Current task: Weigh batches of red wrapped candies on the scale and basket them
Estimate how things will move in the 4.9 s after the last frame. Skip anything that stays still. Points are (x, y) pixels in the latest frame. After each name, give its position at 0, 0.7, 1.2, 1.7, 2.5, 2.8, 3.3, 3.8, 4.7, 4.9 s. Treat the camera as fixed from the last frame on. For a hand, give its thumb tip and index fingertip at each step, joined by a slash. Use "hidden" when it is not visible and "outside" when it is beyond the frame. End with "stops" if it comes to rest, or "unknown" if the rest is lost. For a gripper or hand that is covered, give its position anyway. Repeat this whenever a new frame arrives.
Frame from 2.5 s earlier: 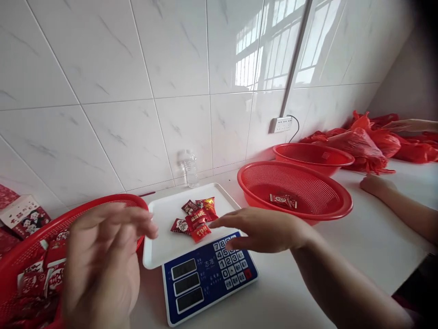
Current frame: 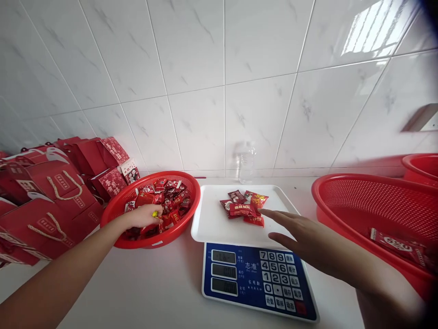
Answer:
red plastic mesh basket: (383, 224) (383, 224) (383, 224) (383, 224) (383, 224) (383, 224) (383, 224) (383, 224) (431, 227) (406, 209)
handful of red wrapped candies: hidden hidden hidden hidden hidden (159, 187) (234, 206) (227, 205) (216, 201) (216, 202)
left hand: (162, 222)/(157, 219) (166, 196)/(157, 198) (157, 197)/(155, 190) (159, 220)/(163, 210) (169, 209)/(168, 204) (168, 183)/(166, 181) (235, 190)/(238, 193) (230, 191)/(237, 191) (218, 183)/(221, 182) (218, 183)/(222, 183)
right hand: (267, 233)/(257, 211) (269, 233)/(258, 210) (268, 234)/(258, 210) (266, 235)/(255, 212) (267, 235)/(256, 212) (268, 235)/(255, 212) (258, 217)/(249, 191) (273, 207)/(266, 189) (330, 211)/(307, 198) (342, 212)/(314, 198)

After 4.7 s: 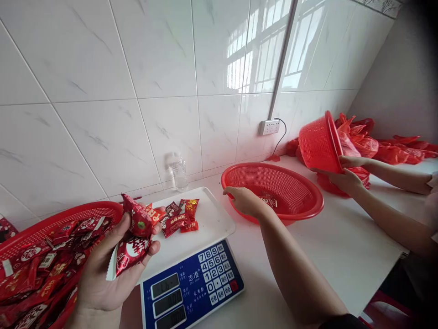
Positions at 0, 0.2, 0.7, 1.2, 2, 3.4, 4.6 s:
red plastic mesh basket: (272, 192) (264, 184) (273, 173) (291, 164) stops
handful of red wrapped candies: (134, 235) (134, 236) (135, 233) (163, 231) (166, 226) (176, 225) (172, 227)
small orange-red wrapped candy: hidden hidden hidden hidden (191, 217) (195, 206) (191, 212)
left hand: (134, 211)/(138, 210) (134, 211)/(139, 209) (137, 213)/(141, 212) (160, 214)/(169, 212) (176, 220)/(174, 213) (173, 221)/(183, 212) (173, 222)/(179, 227)
right hand: (236, 198)/(223, 194) (242, 196)/(228, 192) (257, 188)/(251, 184) (183, 236)/(170, 210) (193, 218)/(181, 224) (197, 202)/(186, 207) (195, 206)/(184, 209)

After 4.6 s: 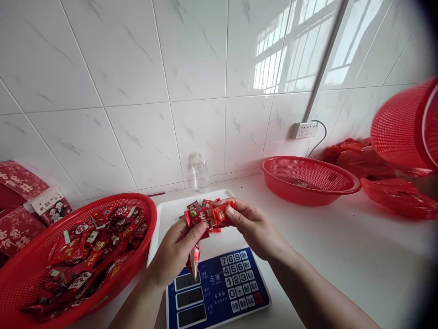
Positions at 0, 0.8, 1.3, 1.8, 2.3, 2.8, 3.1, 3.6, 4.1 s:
red plastic mesh basket: (407, 126) (407, 126) (349, 197) (307, 202) (299, 205) stops
handful of red wrapped candies: (202, 224) (171, 207) (175, 207) (179, 210) (202, 229) (179, 223) (199, 230) (177, 226) (198, 224)
left hand: (202, 220)/(206, 225) (170, 201)/(174, 212) (174, 202)/(178, 206) (179, 205)/(180, 212) (215, 237)/(215, 228) (189, 214)/(180, 193) (207, 230)/(208, 223) (174, 207)/(177, 202) (202, 222)/(194, 204)
right hand: (227, 207)/(214, 208) (305, 177)/(297, 163) (318, 170)/(306, 161) (251, 208)/(248, 206) (215, 229)/(205, 213) (262, 184)/(257, 176) (211, 230)/(202, 212) (252, 190)/(245, 188) (206, 231)/(206, 229)

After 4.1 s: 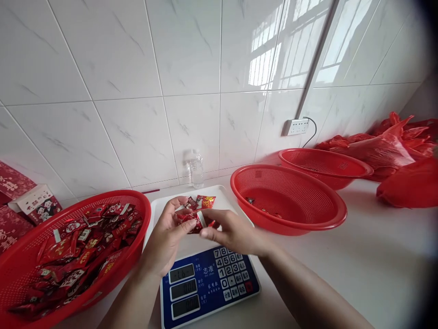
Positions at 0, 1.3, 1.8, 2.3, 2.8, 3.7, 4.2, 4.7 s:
red plastic mesh basket: (287, 198) (287, 198) (287, 198) (287, 198) (277, 186) (245, 148) (280, 139) (294, 198)
left hand: (195, 216)/(188, 199) (197, 229)/(206, 224) (196, 231)/(203, 217) (195, 222)/(196, 210) (192, 220)/(193, 208) (192, 226)/(192, 207) (198, 235)/(199, 213) (194, 235)/(195, 226)
right hand: (199, 225)/(200, 224) (207, 233)/(195, 221) (207, 228)/(195, 223) (246, 184)/(246, 177) unknown

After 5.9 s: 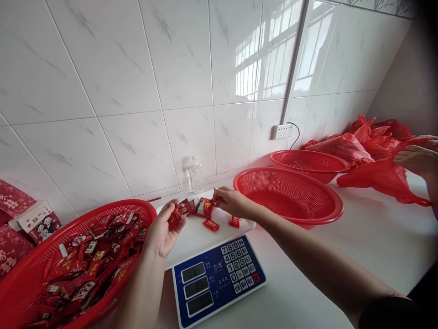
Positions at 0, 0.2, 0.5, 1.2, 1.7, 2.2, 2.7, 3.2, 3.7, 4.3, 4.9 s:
handful of red wrapped candies: (178, 214) (185, 215) (186, 217) (176, 213) (167, 209) (158, 209) (160, 208) (164, 209) (181, 212) (188, 214) (182, 216)
red and yellow wrapped candy: (206, 207) (206, 207) (206, 207) (206, 207) (206, 207) (200, 206) (243, 207) (284, 208) stops
red wrapped candy with green dot: hidden hidden hidden hidden hidden hidden hidden hidden hidden (203, 199) (208, 218)
left hand: (174, 206)/(175, 200) (178, 207)/(183, 204) (178, 202)/(191, 201) (169, 203)/(173, 201) (156, 201)/(161, 199) (145, 201)/(150, 197) (146, 200)/(152, 196) (153, 200)/(160, 195) (177, 200)/(176, 197) (192, 203)/(188, 198) (180, 202)/(182, 196)
right hand: (222, 204)/(213, 203) (210, 199)/(202, 197) (188, 230)/(178, 193) (214, 223)/(204, 220) (246, 189)/(240, 186) (198, 215)/(194, 203) (224, 196)/(221, 183) (182, 214)/(181, 211) (250, 177)/(249, 176) (199, 207)/(193, 200) (208, 210)/(202, 199)

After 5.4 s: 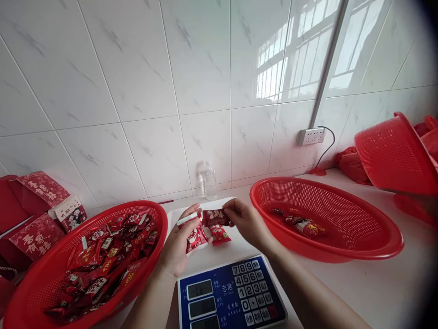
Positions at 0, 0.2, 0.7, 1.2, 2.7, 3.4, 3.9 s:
handful of red wrapped candies: (196, 236) (192, 232) (204, 232) (197, 228) (212, 238) (210, 243) (210, 243)
dark maroon wrapped candy: (216, 218) (233, 217) (224, 229) stops
red and white wrapped candy: hidden hidden hidden (218, 218) (209, 215) stops
left hand: (199, 217)/(197, 204) (193, 213)/(194, 205) (200, 215)/(204, 205) (203, 235)/(201, 220) (213, 245)/(214, 240) (181, 230)/(183, 229) unknown
right hand: (227, 209)/(224, 212) (240, 209)/(236, 212) (203, 241)/(201, 230) (222, 218)/(221, 211) (223, 230)/(215, 233) (220, 229)/(216, 217) (226, 227)/(219, 213)

